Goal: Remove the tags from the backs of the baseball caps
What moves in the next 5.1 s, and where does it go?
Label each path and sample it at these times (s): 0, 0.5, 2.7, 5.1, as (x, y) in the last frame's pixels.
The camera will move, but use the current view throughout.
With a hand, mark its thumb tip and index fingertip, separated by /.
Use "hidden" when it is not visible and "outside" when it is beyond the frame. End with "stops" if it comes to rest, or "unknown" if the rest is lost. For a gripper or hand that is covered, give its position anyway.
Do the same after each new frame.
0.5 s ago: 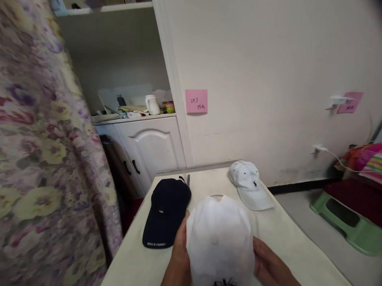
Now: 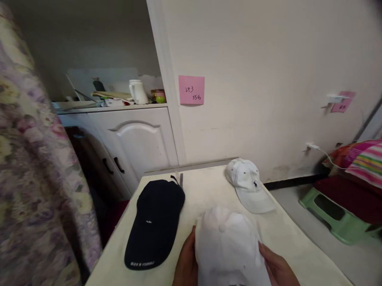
white CK baseball cap: (228, 250) (218, 241) (219, 245) (208, 178)
left hand: (198, 248)/(195, 226) (191, 225)/(200, 219) (194, 241)/(183, 227) (182, 225)/(193, 224)
right hand: (257, 242)/(243, 244) (239, 225)/(223, 235) (243, 215)/(221, 222) (216, 193)/(217, 184)

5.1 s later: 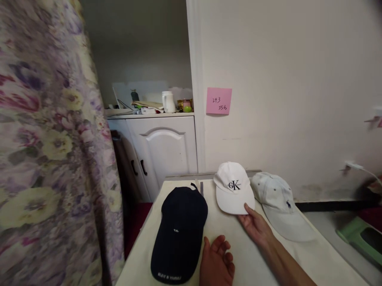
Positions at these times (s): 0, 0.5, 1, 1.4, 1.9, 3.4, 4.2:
white CK baseball cap: (233, 188) (238, 198) (238, 200) (237, 202) stops
left hand: (209, 235)/(222, 238) (214, 236)/(223, 239) (222, 241)/(227, 241) (224, 244)/(227, 243) (224, 244)/(227, 243) (213, 243)/(211, 243) (156, 269)/(149, 265)
right hand: (243, 205)/(243, 195) (251, 215)/(250, 210) (252, 222)/(253, 220) (254, 221)/(252, 222) (256, 221)/(254, 223) (252, 234)/(255, 239) (254, 236)/(255, 238)

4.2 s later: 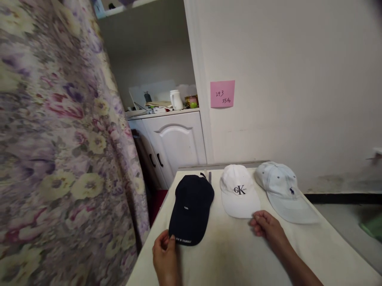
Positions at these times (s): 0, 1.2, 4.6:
navy baseball cap: (192, 207) (192, 207) outside
left hand: (171, 234)/(167, 231) (186, 249)/(180, 245) outside
right hand: (252, 216)/(254, 218) (252, 216)/(254, 218) outside

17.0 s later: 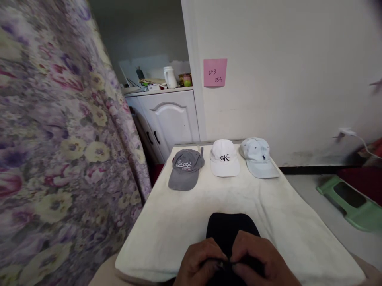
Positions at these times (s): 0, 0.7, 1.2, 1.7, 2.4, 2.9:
left hand: (220, 263)/(227, 266) (216, 279)/(227, 279) (219, 281)/(230, 281) (224, 278)/(233, 280) (228, 277)/(236, 279) (229, 274)/(233, 276)
right hand: (237, 267)/(237, 269) (238, 271)/(236, 271) outside (240, 279)/(239, 285) (241, 274)/(238, 273) (242, 274)/(239, 274)

